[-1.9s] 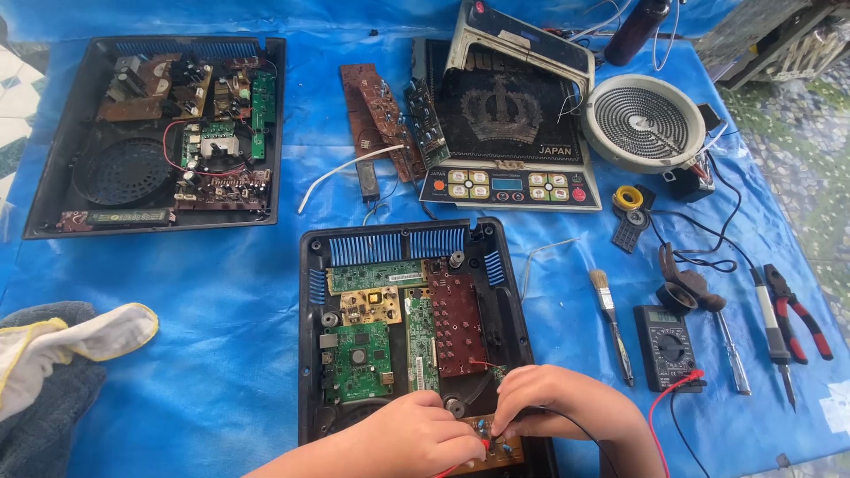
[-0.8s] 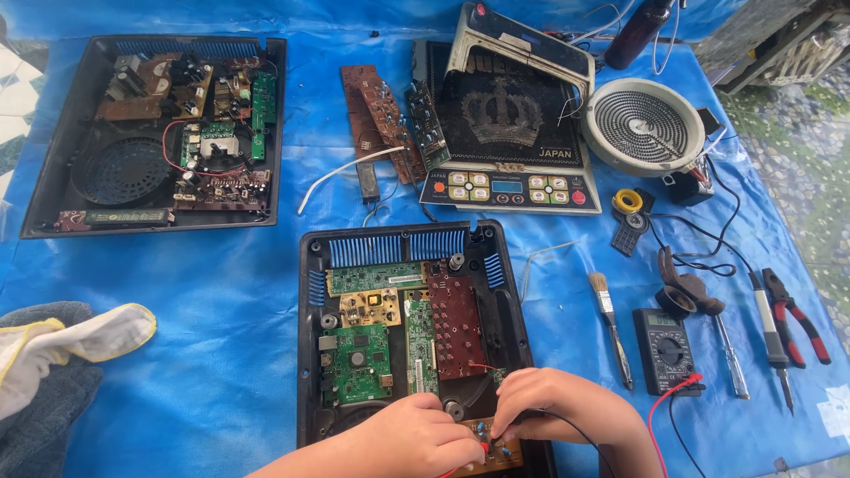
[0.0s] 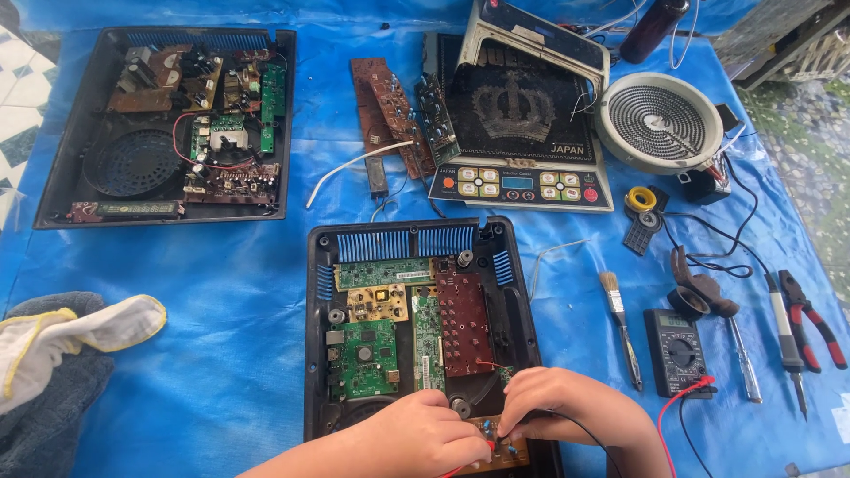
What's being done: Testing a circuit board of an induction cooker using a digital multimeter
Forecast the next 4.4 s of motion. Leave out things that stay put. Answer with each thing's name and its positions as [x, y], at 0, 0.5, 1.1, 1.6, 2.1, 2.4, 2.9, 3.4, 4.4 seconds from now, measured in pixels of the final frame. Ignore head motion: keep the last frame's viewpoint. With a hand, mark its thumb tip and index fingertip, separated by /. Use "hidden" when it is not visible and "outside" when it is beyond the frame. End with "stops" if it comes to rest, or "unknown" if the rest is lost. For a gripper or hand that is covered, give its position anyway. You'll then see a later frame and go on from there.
right hand: [507, 434]/[500, 441] [507, 436]/[500, 441] [507, 436]/[500, 441] [510, 437]/[504, 444] [511, 427]/[499, 425] [506, 420]/[495, 419] [498, 428]/[488, 427] [497, 429]/[488, 426] [493, 428]/[479, 421]

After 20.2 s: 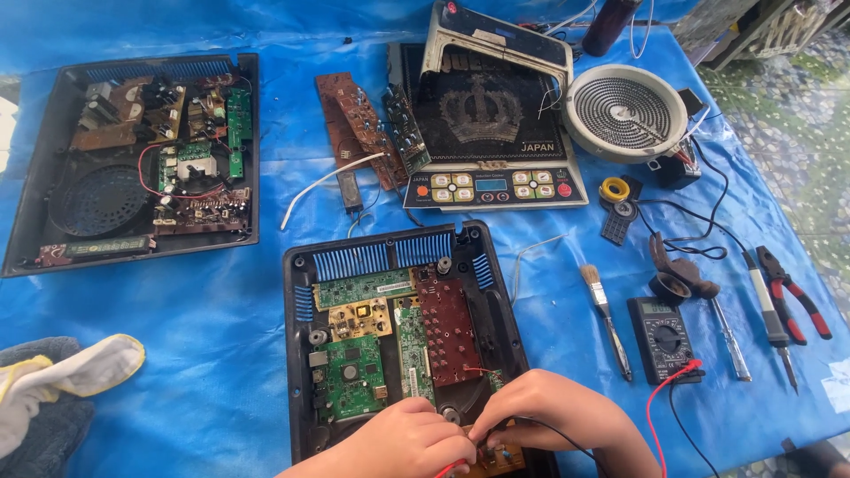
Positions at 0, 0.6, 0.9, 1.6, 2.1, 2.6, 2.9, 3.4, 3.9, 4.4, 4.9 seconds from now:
red multimeter test probe: [456, 463] [457, 464] [462, 448] [436, 448] stops
black multimeter test probe: [498, 426] [496, 419] [493, 413] [482, 421] [479, 425] [482, 432] [484, 432] [484, 433] [479, 434] stops
left hand: [471, 463]/[456, 457] [450, 456]/[467, 459] [453, 454]/[462, 454] [436, 448]/[442, 457] [430, 443]/[442, 452] [435, 447]/[442, 455] [434, 448]/[441, 455] [434, 447]/[438, 456] [441, 457]/[439, 457] [441, 456]/[440, 454] [440, 449]/[440, 452]
right hand: [486, 444]/[471, 444] [484, 438]/[469, 430] [488, 420]/[464, 403] [475, 428]/[465, 436] [472, 436]/[463, 438] [475, 449]/[460, 446] [478, 446]/[462, 443] [477, 450]/[461, 447] [474, 451]/[458, 445] [473, 445]/[456, 438] [472, 444]/[455, 439]

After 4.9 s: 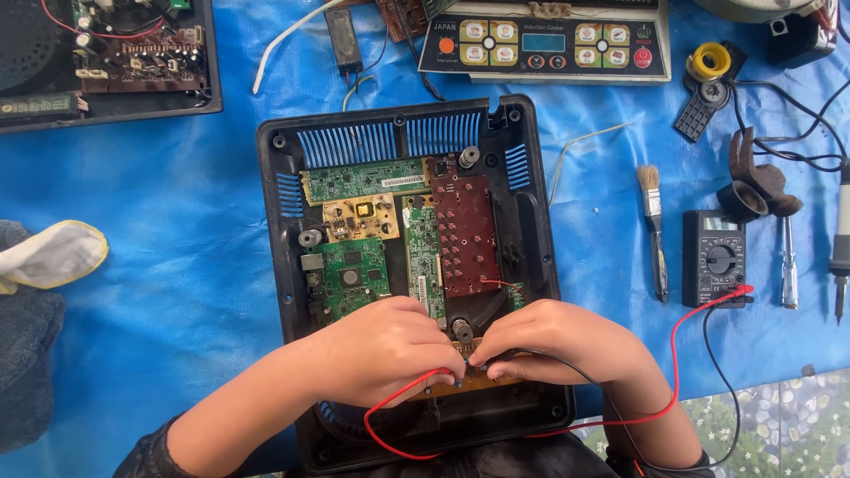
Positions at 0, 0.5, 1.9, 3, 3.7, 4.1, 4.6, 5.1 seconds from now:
black multimeter test probe: [495, 358] [495, 359] [494, 373] [501, 387] stops
right hand: [490, 376]/[470, 366] [490, 375]/[472, 366] [491, 387]/[465, 384] [493, 400]/[467, 400] [490, 393]/[463, 392] stops

